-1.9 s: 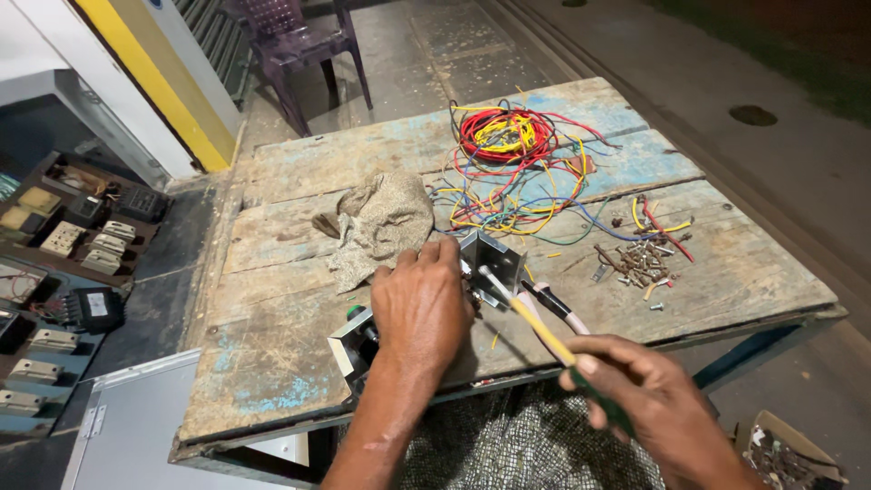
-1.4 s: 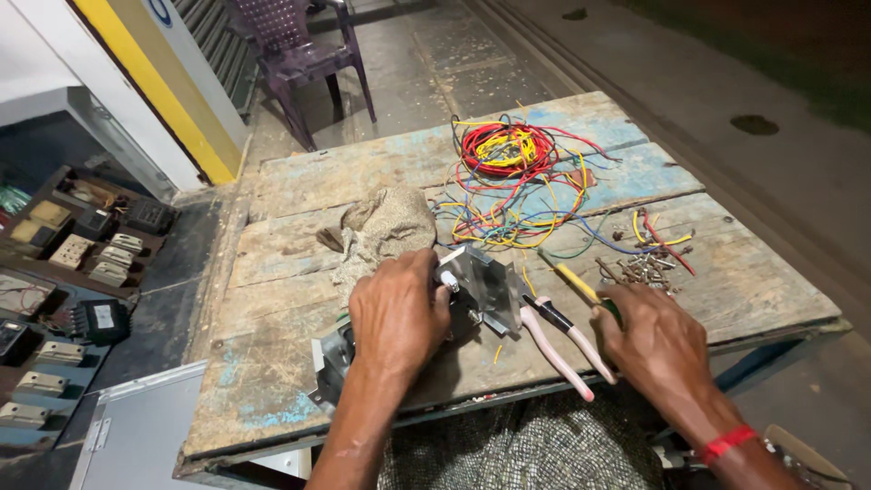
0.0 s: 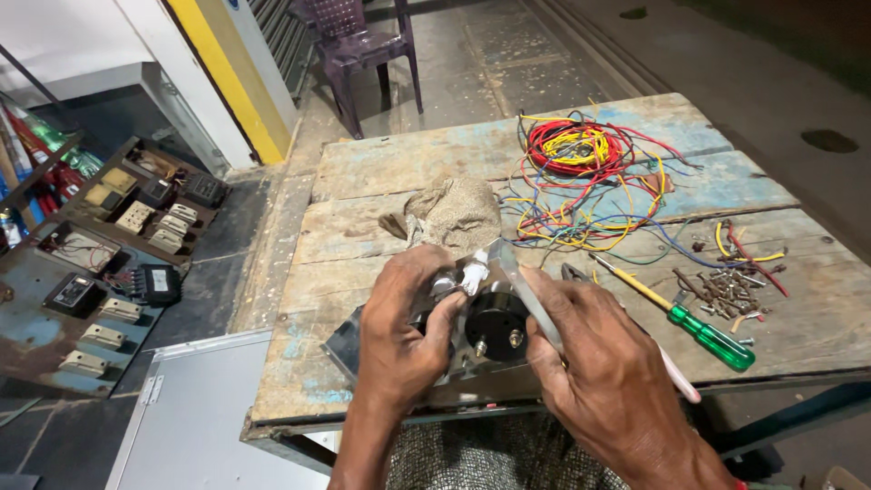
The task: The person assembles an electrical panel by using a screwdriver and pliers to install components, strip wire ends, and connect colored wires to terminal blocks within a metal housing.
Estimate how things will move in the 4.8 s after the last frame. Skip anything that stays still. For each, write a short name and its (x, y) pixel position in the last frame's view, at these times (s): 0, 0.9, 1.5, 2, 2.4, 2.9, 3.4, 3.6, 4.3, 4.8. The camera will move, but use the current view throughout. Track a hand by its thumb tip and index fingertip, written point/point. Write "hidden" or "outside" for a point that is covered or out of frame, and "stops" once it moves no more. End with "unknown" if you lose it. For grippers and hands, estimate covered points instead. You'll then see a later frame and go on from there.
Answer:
metal panel with two round meters: (463, 327) (443, 334) (443, 341) (447, 342) stops
left hand: (455, 299)/(445, 265) (435, 302)/(436, 295) (427, 318)/(434, 307) (434, 317)/(436, 311) (434, 317)/(435, 309) (428, 314)/(430, 302) (430, 319)/(430, 314) (431, 317)/(429, 305) (438, 317)/(444, 305) (415, 336)/(428, 292)
right hand: (537, 335)/(531, 265) (518, 358)/(505, 276) (523, 350)/(506, 282) (526, 351)/(515, 288) (527, 350)/(514, 288) (526, 348)/(515, 290) (525, 350)/(512, 290) (524, 352)/(511, 291) (528, 349)/(514, 291) (529, 349)/(518, 291)

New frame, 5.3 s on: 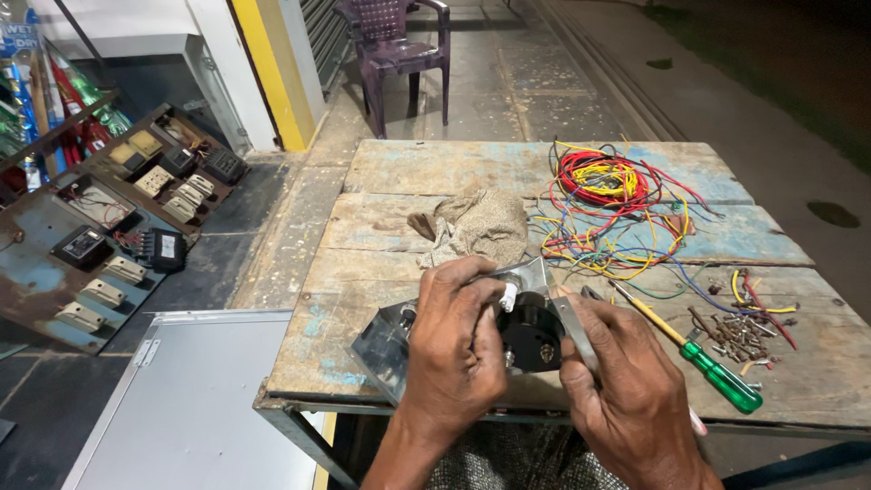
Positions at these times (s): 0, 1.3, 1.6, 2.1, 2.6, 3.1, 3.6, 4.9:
metal panel with two round meters: (506, 333) (512, 331) (491, 329) (441, 322) (437, 319) (489, 336) (488, 322) (515, 340)
left hand: (486, 313)/(500, 285) (493, 313)/(498, 282) (471, 313)/(461, 256) (434, 289)/(427, 257) (417, 294)/(416, 249) (472, 305)/(459, 288) (467, 309)/(454, 299) (472, 398)/(484, 395)
right hand: (568, 349)/(573, 294) (561, 345)/(560, 284) (561, 341)/(558, 281) (495, 343)/(498, 273) (498, 328)/(493, 275) (519, 242)/(527, 223) (515, 404)/(525, 326) (612, 357)/(595, 304)

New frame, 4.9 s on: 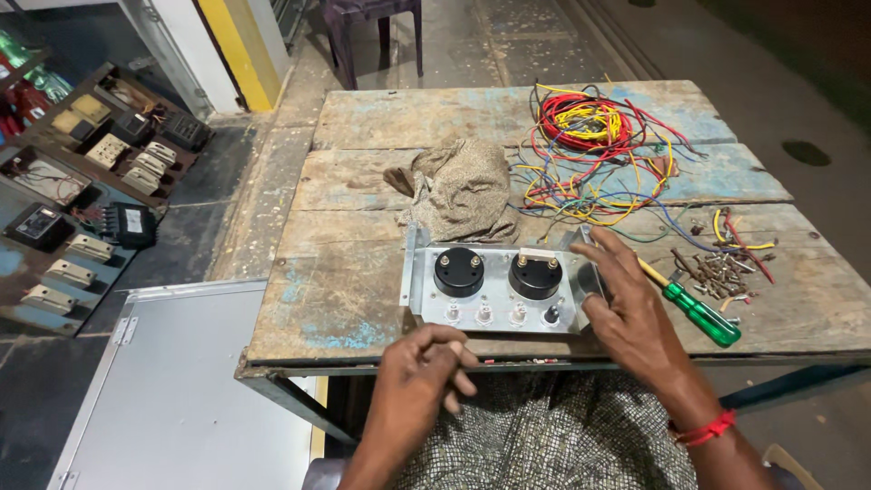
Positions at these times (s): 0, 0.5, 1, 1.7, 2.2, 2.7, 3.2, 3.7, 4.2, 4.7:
green wire piece: (644, 240) (644, 240) (629, 202) (613, 161) (611, 168) (562, 253) (563, 282) (581, 315) (576, 305) (562, 304)
left hand: (455, 347)/(468, 343) (423, 303)/(402, 264) (443, 289)/(430, 253) (513, 308)/(509, 278) (534, 270)/(524, 213) (535, 291)/(536, 296) (536, 333)/(536, 333) (551, 356)/(548, 370) (537, 339)/(554, 308) (518, 315)/(539, 305)
right hand: (594, 298)/(578, 246) (594, 293)/(579, 242) (622, 207)/(614, 192) (613, 135)/(618, 132) (637, 122)/(624, 134) (575, 210)/(571, 219) (577, 231)/(585, 240) (608, 259)/(610, 267) (627, 259)/(623, 270) (602, 274)/(602, 286)

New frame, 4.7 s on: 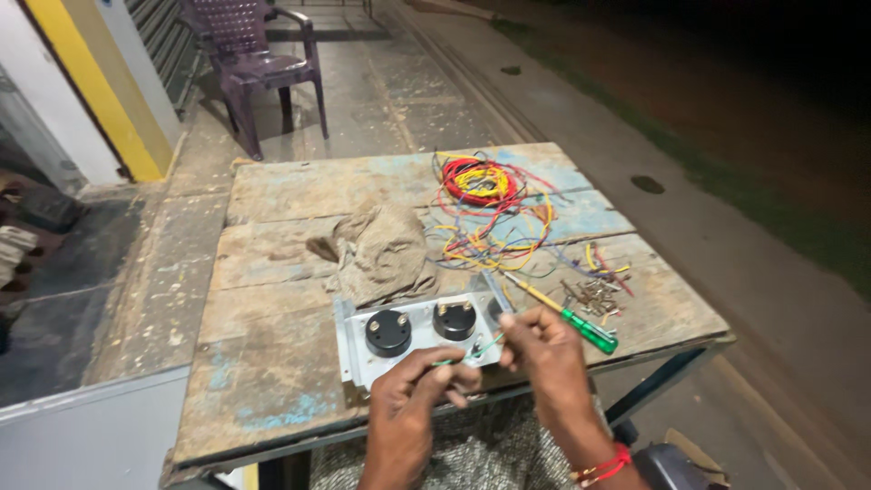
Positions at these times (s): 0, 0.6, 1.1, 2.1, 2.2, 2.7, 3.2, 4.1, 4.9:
green wire piece: (479, 350) (463, 349) (469, 307) (425, 276) (421, 266) (397, 266) stops
yellow wire piece: hidden (509, 240) (509, 240) (545, 228) (545, 227) (546, 229) (547, 228) (520, 245) (517, 243)
left hand: (444, 367)/(461, 354) (441, 394)/(448, 399) (403, 317)/(411, 310) (401, 252)/(387, 233) (409, 257)/(389, 228) (465, 267)/(462, 259) (456, 304)/(458, 295) (447, 318)/(453, 277) (453, 318)/(458, 280)
right hand: (506, 318)/(508, 329) (466, 324)/(473, 334) (545, 250)/(529, 262) (557, 199)/(553, 202) (563, 200)/(557, 204) (574, 187)/(572, 187) (592, 192)/(590, 189) (551, 247)/(545, 240) (538, 248)/(538, 245)

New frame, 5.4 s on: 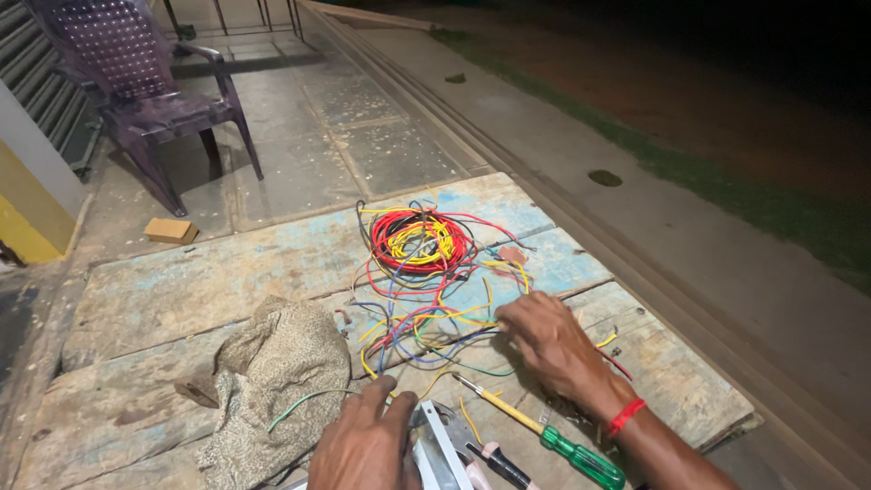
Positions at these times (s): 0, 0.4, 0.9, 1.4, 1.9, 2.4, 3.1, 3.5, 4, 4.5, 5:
yellow wire piece: (470, 321) (458, 343) (463, 349) (484, 301) (471, 349) (418, 333) (432, 351) (418, 393) (430, 403) (478, 468) outside
tangle of loose colored wires: (425, 331) (406, 326) (392, 323) (418, 328) (394, 310) (422, 323) stops
left hand: (400, 453)/(409, 391) (430, 413)/(449, 348) (439, 374)/(445, 354) (403, 384)/(409, 364) (446, 371)/(455, 354) (323, 365)/(338, 344) (396, 390)/(411, 361) (358, 405)/(377, 380) (350, 482)/(374, 436) outside outside
right hand: (507, 330)/(503, 317) (484, 373)/(469, 338) (487, 377)/(467, 344) (541, 311)/(535, 297) (486, 355)/(482, 345) (489, 334)/(485, 323) (454, 352)/(443, 357) (463, 421)/(466, 422) (493, 391)/(482, 393) (507, 454)/(516, 469) outside/(532, 488)

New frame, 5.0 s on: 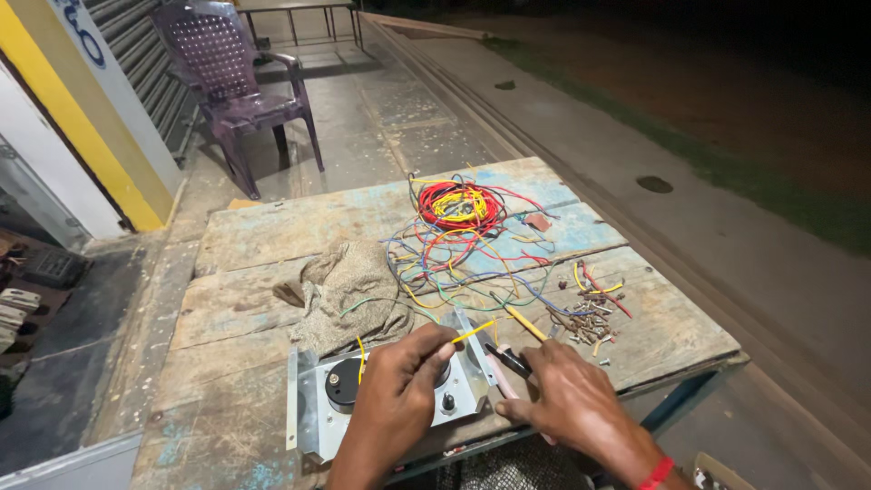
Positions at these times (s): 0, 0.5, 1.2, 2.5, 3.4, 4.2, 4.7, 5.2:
pink-handled pliers: (509, 367) (522, 362) (508, 382) (493, 405) (499, 406) (565, 442) (567, 456) (492, 477)
yellow wire piece: (460, 339) (454, 350) (447, 346) (364, 377) (372, 373) (390, 415) (426, 439) (366, 372)
left hand: (445, 351)/(454, 345) (436, 366)/(444, 352) (440, 359)/(456, 346) (447, 405)/(455, 387) (462, 392)/(462, 385) (539, 473)/(533, 442) (459, 447)/(475, 480) (347, 391)/(378, 384)
right hand: (503, 410)/(528, 365) (525, 348)/(509, 363) (529, 463)/(495, 399) (518, 479)/(498, 436) (511, 466)/(494, 409) (574, 393)/(509, 388) (571, 401)/(530, 405) (463, 446)/(460, 449)

